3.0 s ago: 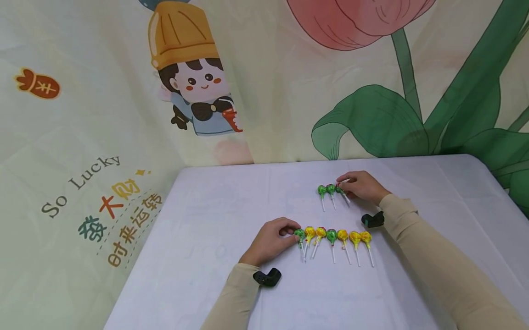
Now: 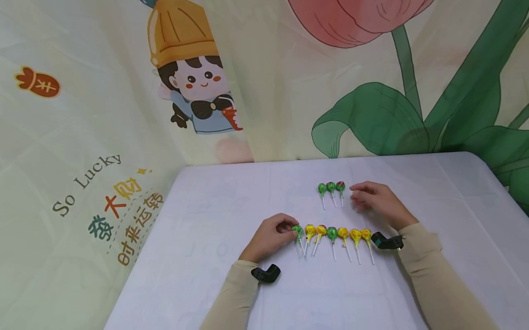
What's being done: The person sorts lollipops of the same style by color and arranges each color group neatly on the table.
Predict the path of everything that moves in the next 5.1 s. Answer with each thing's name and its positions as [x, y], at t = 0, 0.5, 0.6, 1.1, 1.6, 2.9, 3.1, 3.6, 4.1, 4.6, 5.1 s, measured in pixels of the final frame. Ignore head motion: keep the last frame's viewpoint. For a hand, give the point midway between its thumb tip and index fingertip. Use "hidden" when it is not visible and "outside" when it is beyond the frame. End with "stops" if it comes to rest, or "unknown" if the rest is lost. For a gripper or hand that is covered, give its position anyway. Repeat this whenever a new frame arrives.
green lollipop: [298, 233] [297, 231] [297, 231] [296, 226] [297, 219] [302, 200] [303, 197] [304, 195] [308, 193] stops
left hand: [283, 227] [283, 226] [283, 226] [281, 220] [283, 213] [288, 194] [289, 192] [290, 190] [295, 187] stops
right hand: [336, 191] [332, 198] [330, 202] [327, 212] [323, 217] [319, 223] [319, 224] [317, 225] [318, 227] stops

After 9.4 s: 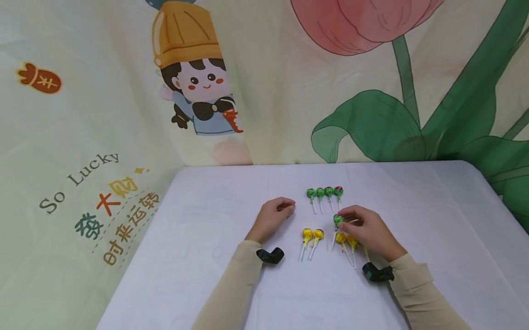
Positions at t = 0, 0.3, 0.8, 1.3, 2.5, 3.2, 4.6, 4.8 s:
green lollipop: [337, 224] [339, 223] [343, 221] [345, 218] [354, 215] [356, 214] [360, 212] [359, 210]
left hand: [280, 205] [280, 210] [279, 220] [284, 226] [290, 231] stops
right hand: [322, 219] [323, 218] [326, 214] [329, 212] [338, 208] [340, 207] [344, 204] [344, 201]

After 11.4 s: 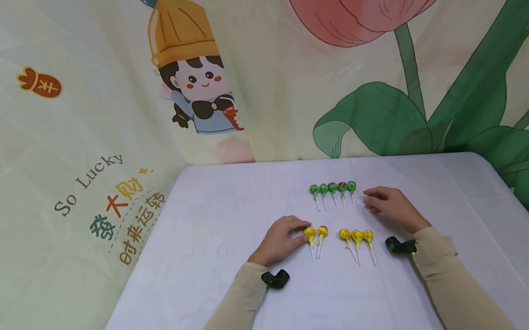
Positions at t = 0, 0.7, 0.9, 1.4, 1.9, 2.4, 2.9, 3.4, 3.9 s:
yellow lollipop: [311, 236] [311, 236] [311, 236] [308, 235] [307, 232] [308, 229] [307, 221] [311, 213] [312, 206]
left hand: [296, 229] [295, 231] [295, 231] [293, 231] [292, 228] [292, 225] [291, 216] [296, 208] [297, 203]
right hand: [347, 195] [351, 206] [351, 210] [351, 220] [352, 226] stops

